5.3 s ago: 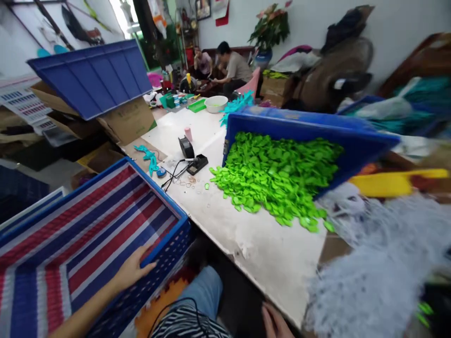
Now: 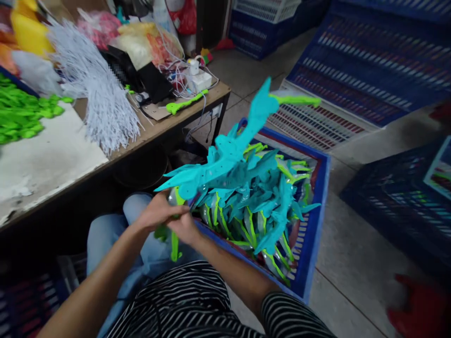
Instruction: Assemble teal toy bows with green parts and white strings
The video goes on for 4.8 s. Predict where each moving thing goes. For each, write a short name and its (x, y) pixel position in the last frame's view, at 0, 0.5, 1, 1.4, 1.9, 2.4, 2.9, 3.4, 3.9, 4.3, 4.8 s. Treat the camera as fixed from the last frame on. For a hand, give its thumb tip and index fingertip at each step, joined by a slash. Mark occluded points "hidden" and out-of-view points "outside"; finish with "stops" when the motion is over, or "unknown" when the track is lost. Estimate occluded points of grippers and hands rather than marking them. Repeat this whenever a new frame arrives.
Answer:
teal toy bow with green tips: (215, 169) (90, 269) (73, 242) (87, 228) (98, 226) (115, 225) (112, 219) (109, 216) (108, 220) stops
teal toy bow with green tips: hidden (124, 284) (135, 258) (139, 259) (132, 264) (139, 268) (130, 259) stops
teal toy bow with green tips: hidden (165, 270) (171, 259) stops
small green plastic cap: hidden hidden hidden hidden hidden hidden (32, 129) (60, 157) (62, 166) (97, 223) (108, 221)
left hand: (188, 204)/(182, 189) outside outside/(7, 324) (64, 258)/(54, 247) (99, 246)/(94, 231) (115, 236)/(99, 215) (122, 227)/(102, 209) (115, 222)/(97, 209) (102, 222)/(106, 212) (99, 211)/(110, 214) (104, 214)/(111, 216)
right hand: (158, 218)/(159, 200) outside/(88, 329) (122, 278)/(118, 253) (127, 287)/(125, 261) (111, 332)/(94, 311) (86, 332)/(78, 313) (34, 134)/(36, 133) (54, 150)/(59, 155) (63, 167)/(60, 165) (99, 227)/(95, 227) (107, 225)/(105, 218)

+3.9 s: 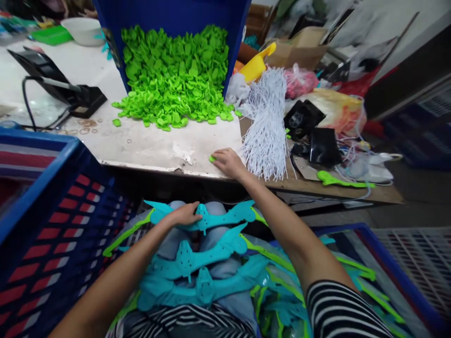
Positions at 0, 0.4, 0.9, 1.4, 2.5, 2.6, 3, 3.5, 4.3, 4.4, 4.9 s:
small green plastic cap: (212, 159) (203, 220) (202, 220) (203, 218) hidden hidden hidden hidden hidden hidden hidden
small green plastic cap: hidden hidden hidden hidden (212, 146) (212, 159) (212, 170) (207, 217) (206, 212) (208, 215) (203, 218)
left hand: (202, 218)/(201, 208) (205, 208)/(204, 212) (208, 214)/(204, 216) (205, 217)/(204, 209) (211, 211)/(201, 212) (211, 212)/(201, 213) (208, 210)/(206, 211) (210, 213)/(207, 214) (201, 221)/(213, 214) (198, 224)/(212, 218) (198, 233)/(207, 223)
right hand: (213, 160)/(210, 156) (205, 225)/(199, 220) (201, 223)/(201, 215) (205, 246)/(206, 241) (213, 146)/(212, 146) (212, 158)/(212, 160) (210, 178)/(208, 173) (206, 224)/(206, 218) (225, 252)/(225, 249) (244, 224)/(241, 224) (277, 185)/(276, 182)

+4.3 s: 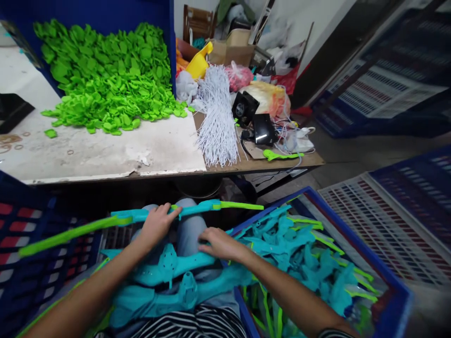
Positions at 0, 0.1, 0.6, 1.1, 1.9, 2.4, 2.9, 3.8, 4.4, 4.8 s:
teal toy bow with green tips: (175, 211) (175, 214) (172, 216) (172, 223) (168, 221) (173, 220) (170, 219) (167, 221) (159, 224) (154, 227)
small green plastic cap: (174, 207) (175, 210) (172, 214) (172, 221) (167, 218) (173, 217) (170, 215) hidden hidden hidden
white string: hidden hidden hidden (256, 183) (247, 186) (250, 188) (191, 236) (127, 239) (124, 234) (120, 242)
left hand: (170, 217)/(181, 208) (167, 221)/(181, 212) (168, 230)/(176, 218) (226, 220)/(227, 219) (255, 223)/(259, 220) (250, 221)/(250, 223) (74, 266)/(90, 267) (38, 229)/(50, 230) (43, 212)/(42, 210) (37, 227)/(40, 219)
right hand: (197, 240)/(197, 237) (208, 208)/(206, 210) (230, 167)/(231, 164) (266, 212)/(264, 215) (257, 217)/(254, 217) (260, 218)/(261, 203) (255, 212)/(253, 201) (149, 226)/(143, 220) (151, 225)/(145, 218) (149, 228)/(139, 223)

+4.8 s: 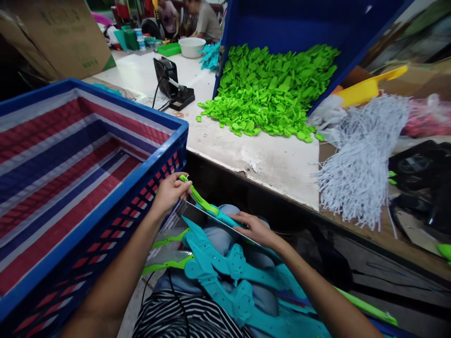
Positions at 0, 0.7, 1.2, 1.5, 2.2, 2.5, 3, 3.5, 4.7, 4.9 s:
teal toy bow with green tips: (250, 233) (250, 237) (256, 241) (267, 245) (277, 252) (281, 252) (277, 253) (263, 244) (301, 255) (294, 253)
small green plastic cap: hidden hidden hidden hidden hidden hidden hidden (265, 239) (304, 250) (297, 248)
white string: (229, 226) (224, 232) (236, 232) (297, 254) (308, 265) (313, 264) (306, 275) (261, 256) (308, 290) (301, 288)
left hand: (195, 181)/(189, 175) (195, 187)/(191, 184) (192, 194)/(199, 191) (194, 178)/(192, 180) (200, 182)/(194, 184) (200, 188)/(197, 186) (208, 187)/(207, 188) (194, 195)/(189, 193) (217, 208)/(207, 210) (214, 209)/(205, 210)
right hand: (232, 227)/(223, 215) (188, 180)/(185, 181) (229, 146)/(227, 151) (191, 195)/(188, 199) (197, 186)/(189, 177) (197, 184)/(192, 184) (211, 184)/(206, 189) (289, 252)/(287, 250) (212, 205)/(206, 201) (206, 204)/(202, 205)

